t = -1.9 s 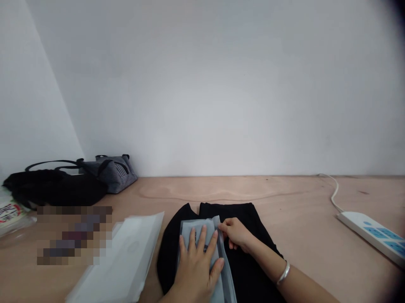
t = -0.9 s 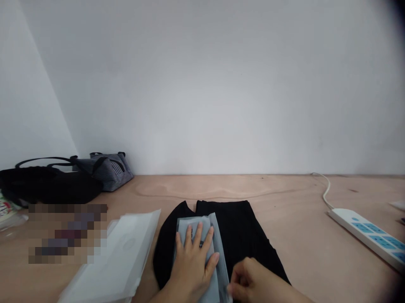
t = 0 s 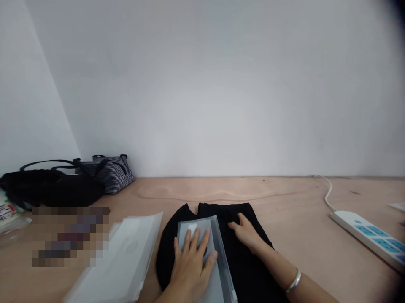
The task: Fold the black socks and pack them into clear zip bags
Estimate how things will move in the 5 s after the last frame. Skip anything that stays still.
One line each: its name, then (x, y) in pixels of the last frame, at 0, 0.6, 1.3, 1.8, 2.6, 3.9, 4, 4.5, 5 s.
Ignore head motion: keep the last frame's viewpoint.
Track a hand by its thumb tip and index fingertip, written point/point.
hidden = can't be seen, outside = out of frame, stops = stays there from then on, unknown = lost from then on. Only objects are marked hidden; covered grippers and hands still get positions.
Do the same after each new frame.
clear zip bag with logo: (205, 259) (204, 256) (123, 248) stops
black sock: (235, 227) (238, 215) (238, 217) (238, 218) (240, 216) (226, 220) (227, 220) (225, 220) (214, 224)
left hand: (214, 253)/(210, 231) (191, 251)/(197, 228) (116, 234)/(118, 224) (204, 265)/(203, 239) unknown
right hand: (230, 223)/(228, 219) (233, 221)/(231, 207) unknown

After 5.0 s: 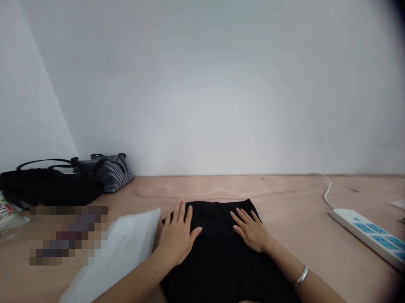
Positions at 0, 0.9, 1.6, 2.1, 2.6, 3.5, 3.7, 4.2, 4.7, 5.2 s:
black sock: (212, 222) (218, 229) (220, 249) (219, 250) (219, 248) (209, 189) (209, 189) (212, 198) (215, 252) (210, 252)
pile of black socks: (218, 261) (218, 261) (218, 261) (218, 261) (220, 257) (208, 189) stops
left hand: (200, 227)/(191, 208) (192, 205)/(193, 205) (197, 261)/(201, 252) (205, 270)/(205, 239) unknown

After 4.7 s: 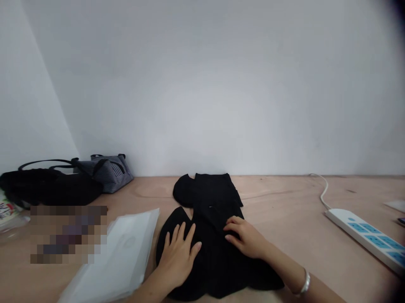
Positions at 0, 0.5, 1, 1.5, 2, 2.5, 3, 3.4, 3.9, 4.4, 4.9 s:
black sock: (212, 251) (208, 251) (209, 252) (212, 262) (213, 241) (209, 240) (213, 240) (219, 239) (215, 236) (221, 237) (225, 242)
left hand: (199, 244)/(195, 227) (191, 247)/(181, 227) outside/(181, 292) (170, 279)/(167, 287) (182, 222)/(182, 218) (202, 240)/(200, 223) (172, 240)/(174, 221) (173, 232)/(178, 223) (186, 224)/(188, 218) (215, 257)/(220, 234) (209, 253)/(209, 240)
right hand: (229, 239)/(224, 231) (223, 246)/(223, 226) outside/(243, 273) (279, 291)/(254, 281) (243, 218)/(233, 213) (225, 251)/(220, 229) (200, 254)/(197, 229) unknown

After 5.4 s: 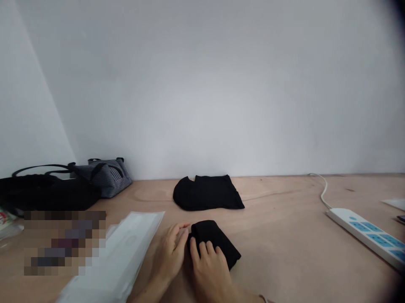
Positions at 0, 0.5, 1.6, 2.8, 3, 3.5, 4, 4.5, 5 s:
clear zip bag with logo: (122, 245) (122, 245) (122, 245) (193, 253) (193, 253) (193, 255) (193, 250) (209, 239) (206, 235)
black sock: (214, 244) (212, 254) (211, 253) (239, 237) (238, 235) (231, 249) (227, 253) (222, 278) (214, 266)
left hand: (186, 229)/(190, 225) (207, 289)/(207, 251) (202, 245)/(204, 227) (211, 239)/(212, 247) (208, 240)/(211, 248) (207, 242)/(211, 250) (212, 235)/(215, 245) (215, 282)/(222, 262) (210, 293)/(217, 252)
right hand: (196, 260)/(191, 237) (224, 285)/(219, 260) (215, 270)/(205, 248) (228, 242)/(222, 229) (230, 238)/(224, 223) (222, 260)/(213, 238) (212, 254)/(207, 233) outside/(219, 266) (223, 275)/(215, 247)

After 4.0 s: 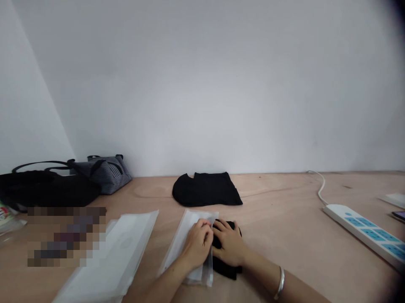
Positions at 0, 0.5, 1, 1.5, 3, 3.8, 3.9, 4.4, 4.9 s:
clear zip bag with logo: (191, 245) (207, 234) (204, 231) (206, 230) (205, 236) (207, 237) (207, 236) (209, 237) (214, 244)
black sock: (225, 247) (219, 271) (211, 260) (210, 254) (209, 250) (208, 242) (208, 241) (209, 240) (214, 247)
left hand: (210, 231)/(213, 240) (212, 275)/(219, 256) (207, 286)/(215, 246) (201, 266)/(211, 244) (191, 257)/(205, 242) (192, 265)/(203, 235) (184, 270)/(195, 237) (175, 256)/(183, 261) (176, 263)/(186, 261)
right hand: (210, 249)/(206, 229) outside/(216, 260) (221, 269)/(213, 242) (230, 269)/(216, 245) (228, 259)/(220, 254) (228, 253)/(218, 230) (223, 262)/(216, 233) (179, 263)/(180, 266) (252, 269)/(253, 274)

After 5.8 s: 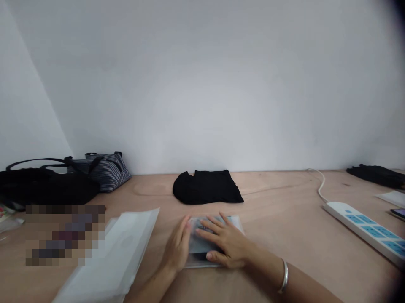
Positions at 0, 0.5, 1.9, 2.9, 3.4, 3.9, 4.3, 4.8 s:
clear zip bag with logo: (214, 241) (274, 237) (286, 226) stops
black sock: (214, 244) (272, 239) (283, 227) stops
black sock: (208, 187) (208, 187) (209, 187) (211, 247) (211, 250) (216, 265) (211, 246) (207, 247)
left hand: (187, 225)/(190, 215) (198, 238)/(196, 226) (196, 204)/(194, 198) (199, 271)/(202, 239) unknown
right hand: (209, 261)/(197, 233) (235, 224)/(245, 212) (230, 197)/(227, 196) (230, 265)/(222, 236) (252, 295)/(255, 295) (282, 289)/(262, 280) (246, 220)/(235, 219) (222, 253)/(217, 229)

